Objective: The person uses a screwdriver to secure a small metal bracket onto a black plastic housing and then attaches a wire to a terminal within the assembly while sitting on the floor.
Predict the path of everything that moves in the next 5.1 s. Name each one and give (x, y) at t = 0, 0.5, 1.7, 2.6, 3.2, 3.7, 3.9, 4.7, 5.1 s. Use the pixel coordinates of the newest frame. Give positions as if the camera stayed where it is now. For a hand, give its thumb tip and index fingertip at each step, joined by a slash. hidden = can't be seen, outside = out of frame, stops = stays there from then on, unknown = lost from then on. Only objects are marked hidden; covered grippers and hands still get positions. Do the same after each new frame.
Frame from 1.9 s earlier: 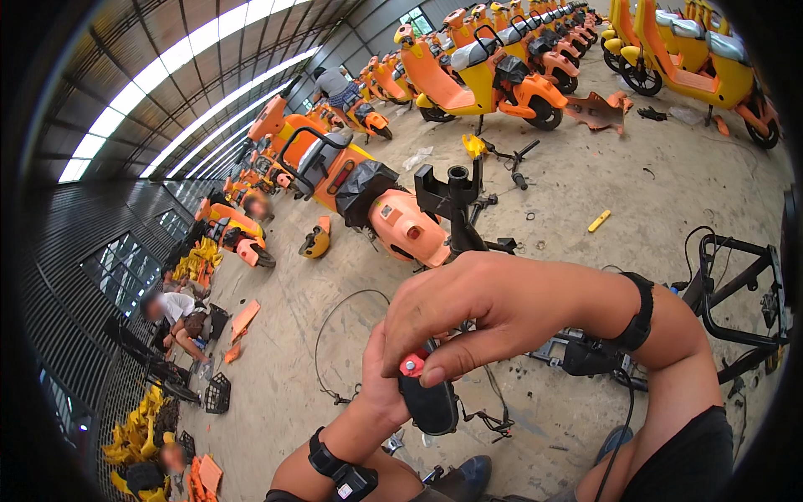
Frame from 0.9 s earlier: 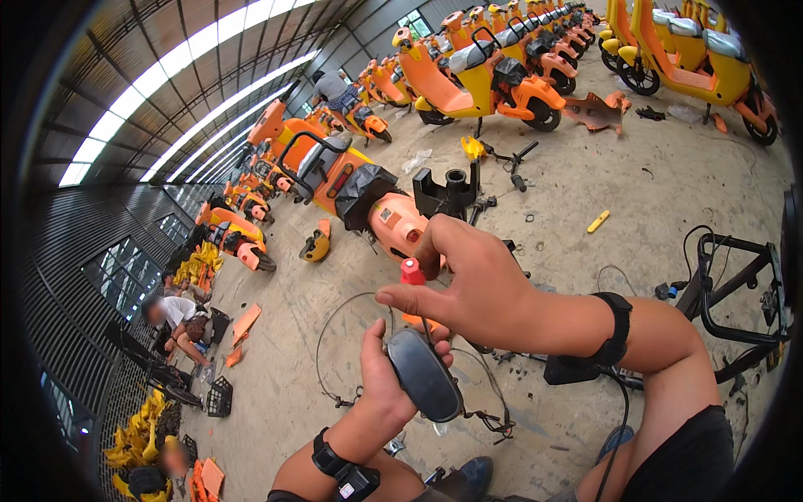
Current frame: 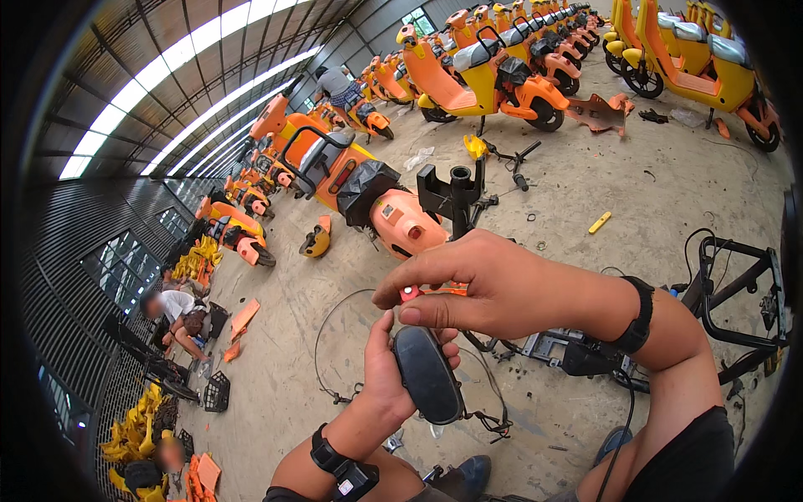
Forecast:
red-handled screwdriver: (410, 294) (407, 275) (411, 258) (405, 318) (412, 293) (423, 275) (427, 269) (423, 324) (414, 329)
right hand: (406, 318)/(391, 296) (392, 300)/(407, 285) (403, 289)/(414, 269) (414, 340)/(385, 312) (408, 321)/(417, 291) (399, 297)/(433, 273) (402, 290)/(407, 257) (427, 342)/(410, 323) (414, 359)/(416, 328)

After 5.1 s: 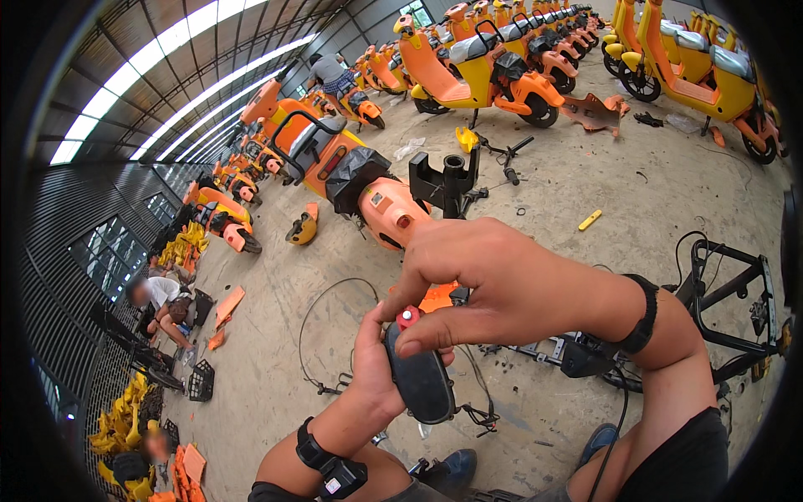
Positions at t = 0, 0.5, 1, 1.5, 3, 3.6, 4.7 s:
red-handled screwdriver: (408, 318) (432, 270) (395, 290) (399, 316) (423, 276) hidden (431, 291)
left hand: (379, 303)/(427, 311) (386, 308)/(437, 320) (389, 306)/(440, 324) (388, 308)/(442, 316) stops
right hand: (407, 349)/(409, 317) (394, 304)/(436, 271) (397, 301)/(374, 267) (411, 330)/(394, 303) (413, 302)/(441, 274) (407, 299)/(394, 269) (419, 330)/(428, 289)

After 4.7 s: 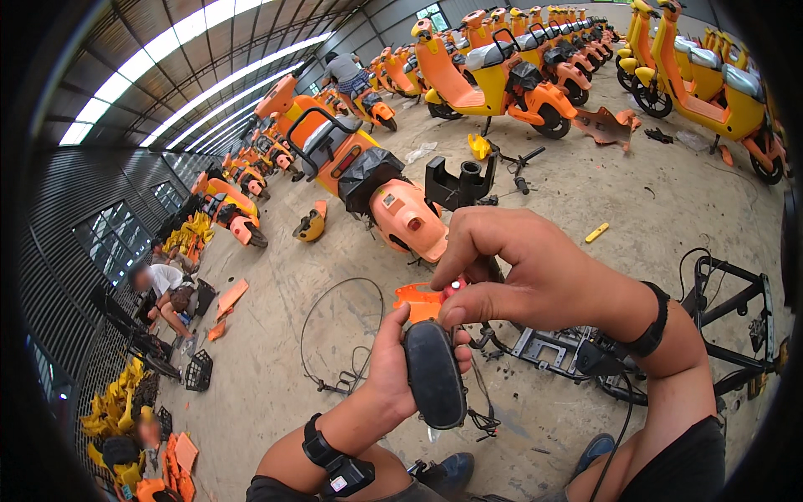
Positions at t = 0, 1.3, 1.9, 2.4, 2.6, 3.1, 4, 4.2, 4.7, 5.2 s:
red-handled screwdriver: (454, 289) (439, 247) (435, 277) (423, 294) (439, 269) (463, 277) hidden hidden hidden (439, 297)
black plastic housing with metal bracket: (434, 374) (435, 367) (429, 363) (426, 372) (424, 367) (436, 367) (405, 323) (412, 323) (437, 356) (429, 356)
left hand: (402, 305)/(458, 321) (388, 310)/(439, 317) (385, 299)/(438, 310) (377, 295)/(429, 294) (377, 299)/(431, 303) (392, 301)/(446, 315) (388, 294)/(436, 328) (393, 292)/(441, 331) (386, 299)/(443, 301) (375, 295)/(432, 299)
right hand: (442, 326)/(451, 286) (426, 265)/(433, 247) (439, 291)/(416, 258) (423, 318)/(437, 283) (422, 298)/(449, 263) (438, 233)/(466, 219) (536, 422)/(537, 417) (536, 424)/(537, 419) (522, 412)/(523, 408) (462, 298)/(470, 293)

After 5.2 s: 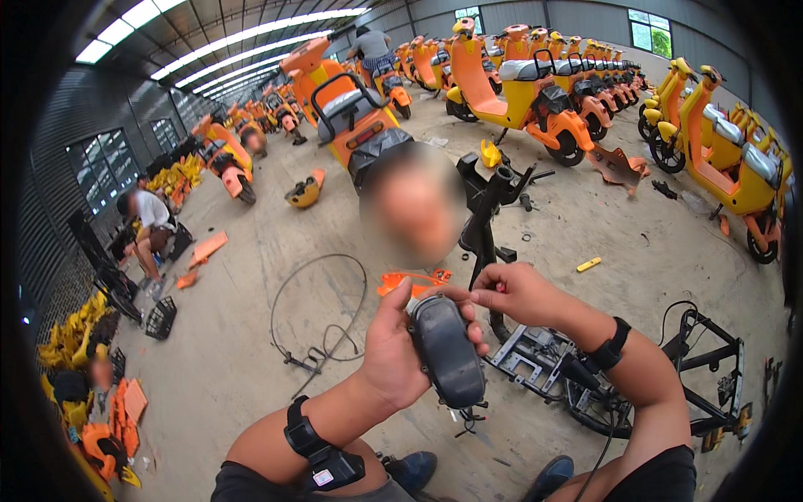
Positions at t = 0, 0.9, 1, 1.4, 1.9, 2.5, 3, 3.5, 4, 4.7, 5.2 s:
red-handled screwdriver: (449, 292) hidden hidden hidden hidden hidden hidden (476, 295) (480, 290) (528, 256) (501, 328)
black plastic housing with metal bracket: (448, 353) (442, 354) (441, 357) (444, 358) (444, 363) (448, 379) (450, 374) (452, 360) (455, 368) (453, 362) (446, 352)
left hand: (401, 278)/(462, 294) (398, 276)/(452, 289) (400, 278)/(455, 292) (401, 279)/(464, 296) (415, 283)/(470, 312) (430, 303)/(477, 332) (436, 290)/(484, 320) (489, 343)/(485, 330) (482, 350)/(483, 325) (471, 320)/(463, 302) (456, 302)/(444, 289)
right hand: (474, 298)/(480, 295) (440, 339)/(440, 323) (440, 343)/(438, 327) (447, 339)/(443, 326) (454, 345)/(453, 328) (459, 362)/(446, 330) (460, 347)/(452, 325) (464, 321)/(462, 304) (469, 326)/(463, 304) (538, 244)/(545, 214) (510, 342)/(521, 331)

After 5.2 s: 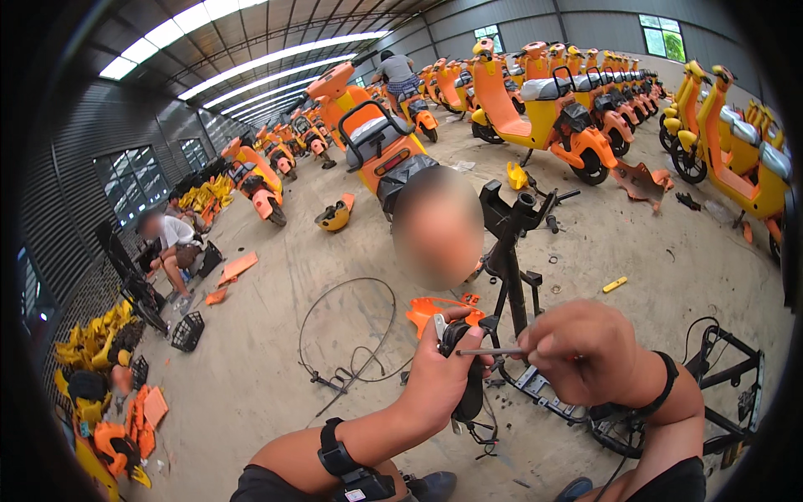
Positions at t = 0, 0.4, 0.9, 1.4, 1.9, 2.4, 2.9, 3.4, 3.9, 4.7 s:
red-handled screwdriver: (514, 351) (506, 361) (506, 356) (511, 323) (510, 303) (502, 300) (510, 294) (525, 303) (511, 293) (509, 295)
black plastic housing with metal bracket: (467, 374) (469, 364) (470, 359) (459, 360) (454, 358) (452, 357) (461, 371) stops
left hand: (477, 327)/(467, 315) (481, 324)/(471, 312) (481, 321)/(475, 309) (466, 326)/(454, 311) (458, 333)/(444, 313) (461, 335)/(453, 327) (472, 348)/(465, 339) (477, 359)/(468, 345) (476, 349)/(466, 336) (471, 346)/(457, 326)
right hand: (523, 365)/(532, 355) (527, 377)/(532, 374) (526, 368)/(534, 361) (524, 326)/(529, 290) (535, 289)/(538, 287) (541, 282)/(528, 249) (536, 270)/(535, 257) (552, 263)/(563, 286) (544, 271)/(536, 246) (541, 268)/(539, 257)

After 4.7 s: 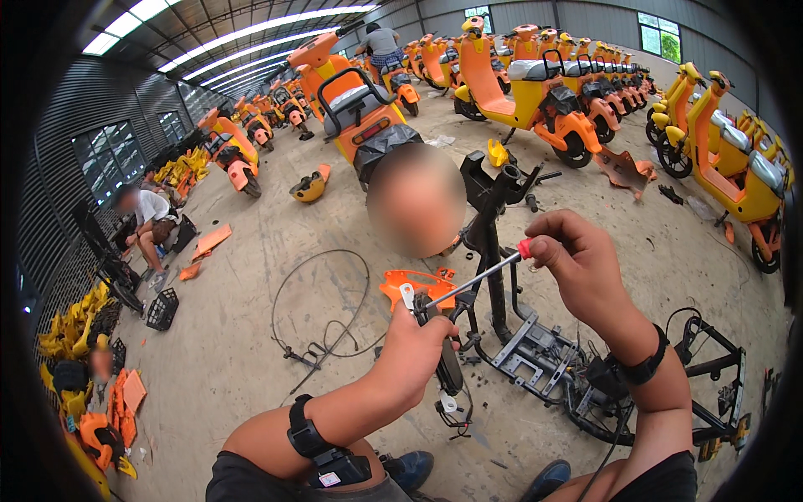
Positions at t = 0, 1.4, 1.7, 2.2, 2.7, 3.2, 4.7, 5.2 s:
red-handled screwdriver: (492, 269) (491, 281) (489, 278) (484, 303) (531, 290) (567, 366) outside (529, 497)
black plastic housing with metal bracket: (443, 351) (435, 348) (438, 351) (423, 367) (437, 270) (521, 292) (417, 488) (471, 489)
left hand: (450, 322)/(435, 300) (448, 322)/(431, 292) (451, 324)/(437, 295) (438, 329)/(434, 308) (451, 299)/(433, 283) (526, 324)/(523, 304) (440, 483)/(449, 453) (486, 488)/(493, 452)
right hand: (528, 241)/(525, 230) (524, 240)/(533, 275) (523, 236)/(520, 246) (528, 275)/(538, 299) (578, 274)/(570, 272) (601, 392)/(621, 384) outside (567, 495)/outside

